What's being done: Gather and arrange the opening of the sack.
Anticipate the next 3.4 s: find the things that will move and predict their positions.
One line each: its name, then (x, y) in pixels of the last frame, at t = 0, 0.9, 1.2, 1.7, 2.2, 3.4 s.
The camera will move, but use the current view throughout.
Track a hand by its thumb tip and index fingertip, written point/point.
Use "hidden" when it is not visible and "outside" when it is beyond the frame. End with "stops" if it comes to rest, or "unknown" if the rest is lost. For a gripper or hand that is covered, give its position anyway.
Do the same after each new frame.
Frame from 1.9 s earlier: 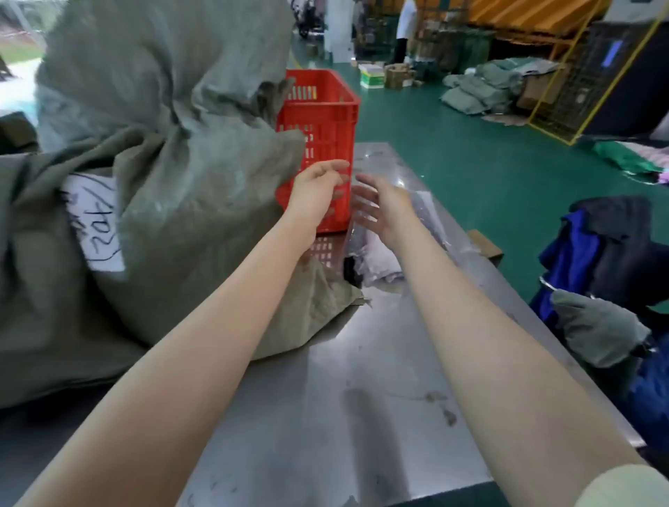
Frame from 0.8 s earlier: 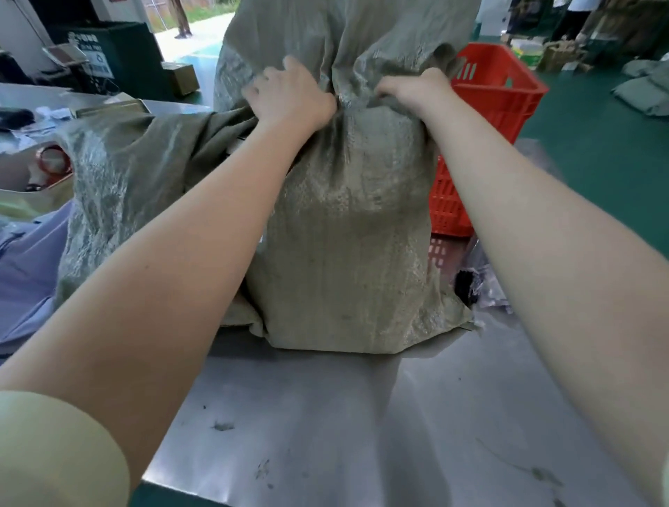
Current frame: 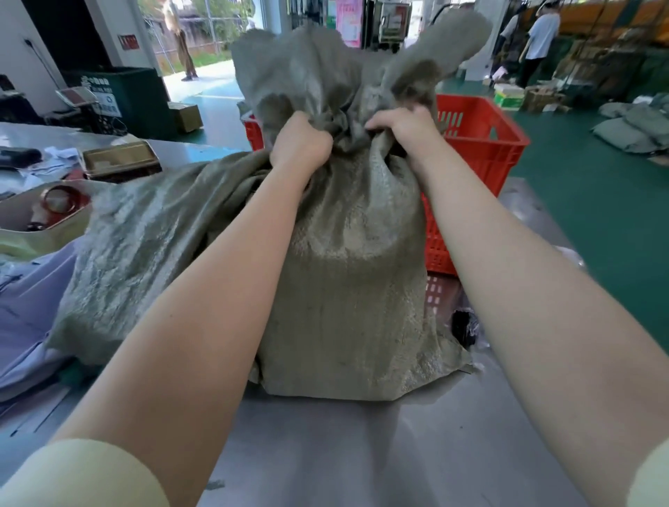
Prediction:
grey-green woven sack: (329, 230) (295, 208) (285, 204) (262, 207) (302, 214) (278, 230)
left hand: (320, 136)/(316, 128) (299, 29)/outside outside outside outside outside
right hand: (360, 129)/(369, 116) outside outside outside outside (172, 14)/outside

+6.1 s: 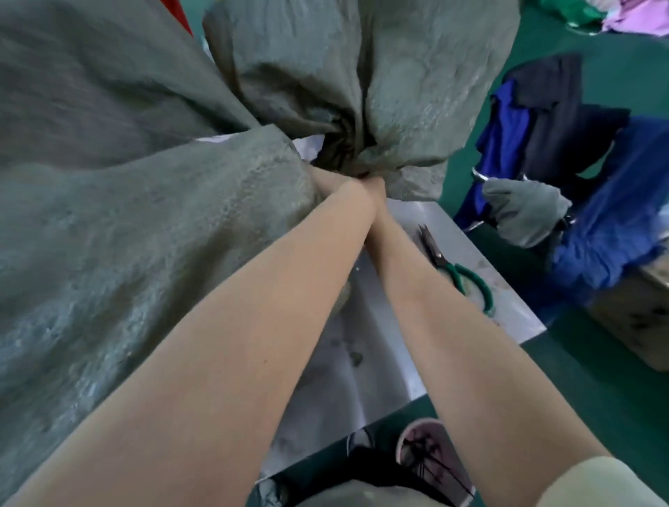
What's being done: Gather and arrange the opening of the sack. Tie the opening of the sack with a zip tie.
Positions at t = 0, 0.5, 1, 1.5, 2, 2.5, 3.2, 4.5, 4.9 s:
grey-green woven sack: hidden hidden (36, 258) (9, 299) outside (109, 277) (109, 277) outside outside
black zip tie: hidden hidden hidden hidden hidden hidden (330, 187) (251, 254) (240, 305)

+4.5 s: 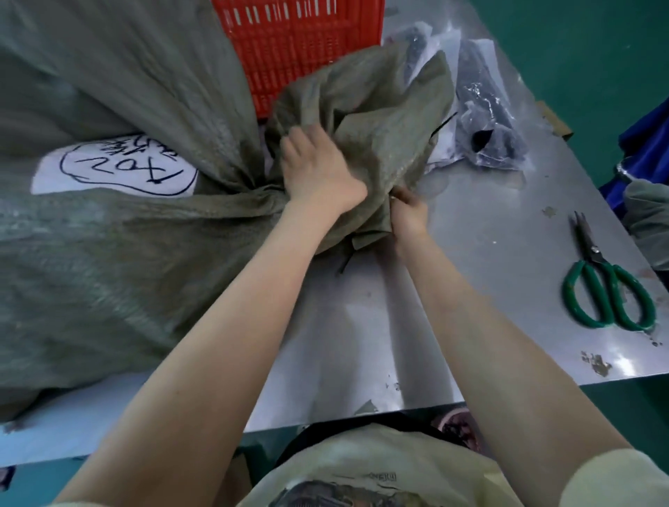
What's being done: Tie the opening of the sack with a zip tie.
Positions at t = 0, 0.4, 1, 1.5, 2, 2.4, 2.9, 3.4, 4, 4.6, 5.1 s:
grey-green woven sack: (146, 204) (129, 203) (103, 194) (97, 198) (106, 204) (110, 200) (118, 198) (97, 194) (81, 194) (87, 207) (87, 207)
black zip tie: (392, 199) (368, 247) (359, 263) (348, 247) (339, 257) (334, 257) (303, 232) (300, 193) (316, 171) (321, 207) (320, 203)
left hand: (350, 185)/(310, 125) (333, 225)/(290, 139) (307, 128)/(293, 125) (302, 116)/(289, 111) (364, 183)/(341, 153) (335, 176)/(297, 158) (325, 185)/(282, 155) (297, 195)/(298, 184) (292, 166)/(310, 161) (291, 191)/(317, 200) (314, 183)/(325, 198)
right hand: (388, 208)/(372, 194) (371, 224)/(358, 212) (339, 243)/(332, 249) (336, 232)/(327, 226) (331, 221)/(321, 223) (326, 234)/(313, 229) (315, 241)/(293, 231) (290, 188)/(292, 186) (315, 179)/(322, 189) (325, 185)/(328, 173) (324, 199)/(311, 194)

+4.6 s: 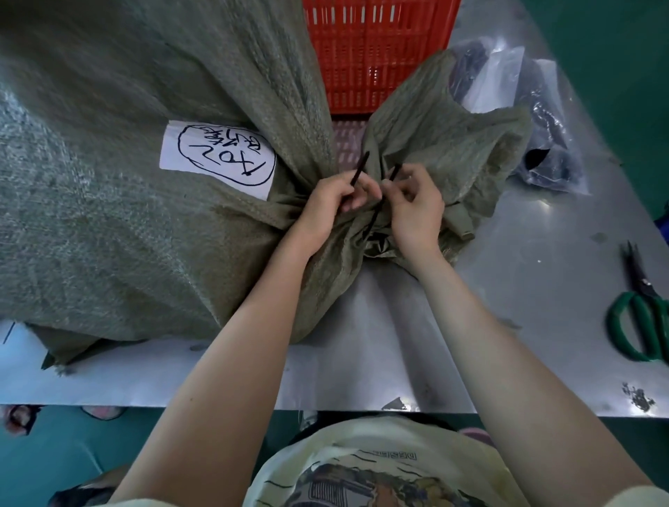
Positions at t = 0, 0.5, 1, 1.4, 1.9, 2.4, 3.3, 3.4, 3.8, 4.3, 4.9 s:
grey-green woven sack: (167, 178) (167, 178) (167, 178) (167, 178) (167, 178) (167, 178) (180, 181) (181, 178) (169, 179) stops
black zip tie: (378, 204) (380, 200) (384, 210) (380, 210) (374, 218) (365, 229) (354, 238) (353, 234) (351, 235) (342, 239) (347, 243)
left hand: (354, 185)/(379, 196) (379, 180)/(383, 196) (382, 190)/(382, 206) (381, 193)/(383, 207) (380, 197)/(377, 217) (364, 203)/(363, 223) (346, 206)/(358, 224) (343, 208)/(357, 227) (340, 236)/(356, 215) (333, 236)/(344, 222) (350, 223)/(345, 215)
right hand: (383, 183)/(389, 173) (386, 196)/(371, 191) (380, 216)/(387, 223) (380, 214)/(385, 217) (367, 219)/(375, 229) (348, 222)/(359, 238) (358, 265)/(373, 289) (355, 258)/(362, 279) (354, 232)/(356, 246) (336, 234)/(345, 255) (382, 211)/(390, 206)

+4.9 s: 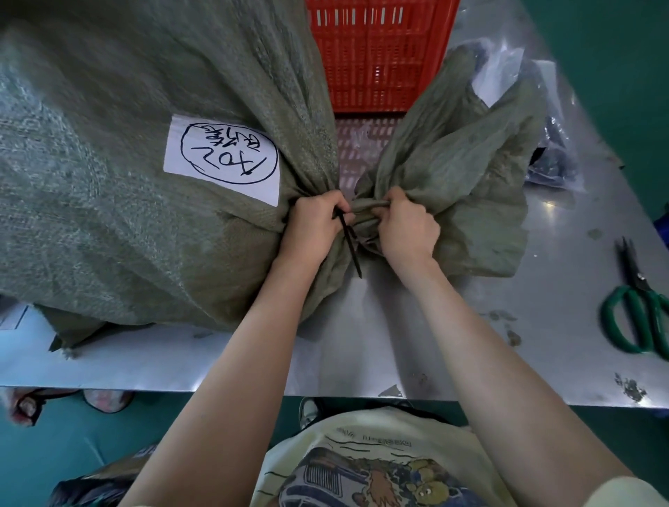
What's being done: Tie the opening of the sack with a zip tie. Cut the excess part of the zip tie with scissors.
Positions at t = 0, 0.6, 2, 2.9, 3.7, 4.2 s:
grey-green woven sack: (178, 172) (176, 171) (181, 173) (181, 169) (186, 164) (201, 186)
black zip tie: (347, 235) (338, 249) (355, 246) (353, 260) (349, 227) (358, 254)
left hand: (350, 215)/(345, 208) (329, 223)/(336, 216) (337, 218)/(336, 220) (330, 224)/(335, 223) (334, 190)/(360, 182) (507, 222)/(553, 225)
right hand: (382, 204)/(390, 200) (329, 236)/(334, 261) (350, 250)/(360, 263) (338, 241)/(338, 249) (365, 211)/(356, 254) (540, 249)/(526, 249)

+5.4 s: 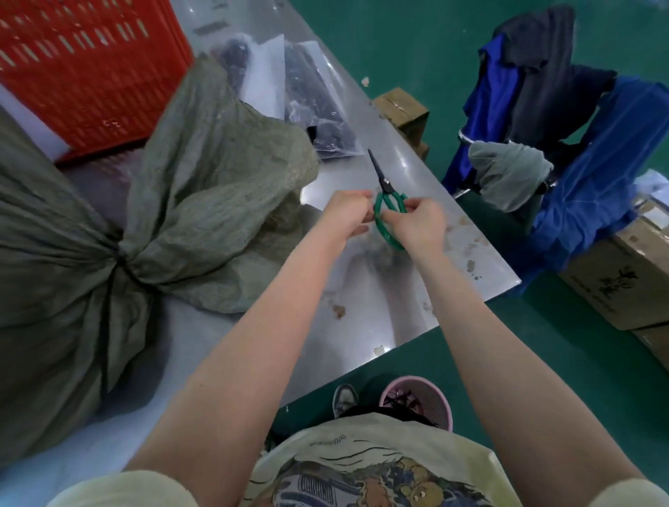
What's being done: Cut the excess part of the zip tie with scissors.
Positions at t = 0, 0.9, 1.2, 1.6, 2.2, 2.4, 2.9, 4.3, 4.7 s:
black zip tie: (106, 324) (126, 355) (94, 350) (83, 350) (77, 355) (77, 354) (79, 297) (221, 285) (349, 271)
green-handled scissors: (389, 199) (190, 257) (162, 274) (194, 292) (188, 294) (184, 297) (184, 291) (332, 246) (412, 246)
left hand: (367, 215)/(377, 193) (124, 270)/(140, 284) (131, 273)/(134, 280) (126, 282)/(131, 285) (129, 297)/(123, 303) (132, 299)/(124, 306) (127, 299)/(126, 308) (245, 207)/(257, 213) (361, 208)/(374, 212)
right hand: (383, 210)/(391, 209) (156, 271)/(190, 265) (129, 290)/(161, 295) (160, 301)/(201, 307) (149, 304)/(185, 308) (142, 308)/(197, 310) (139, 300)/(197, 309) (306, 248)/(327, 258) (396, 242)/(421, 258)

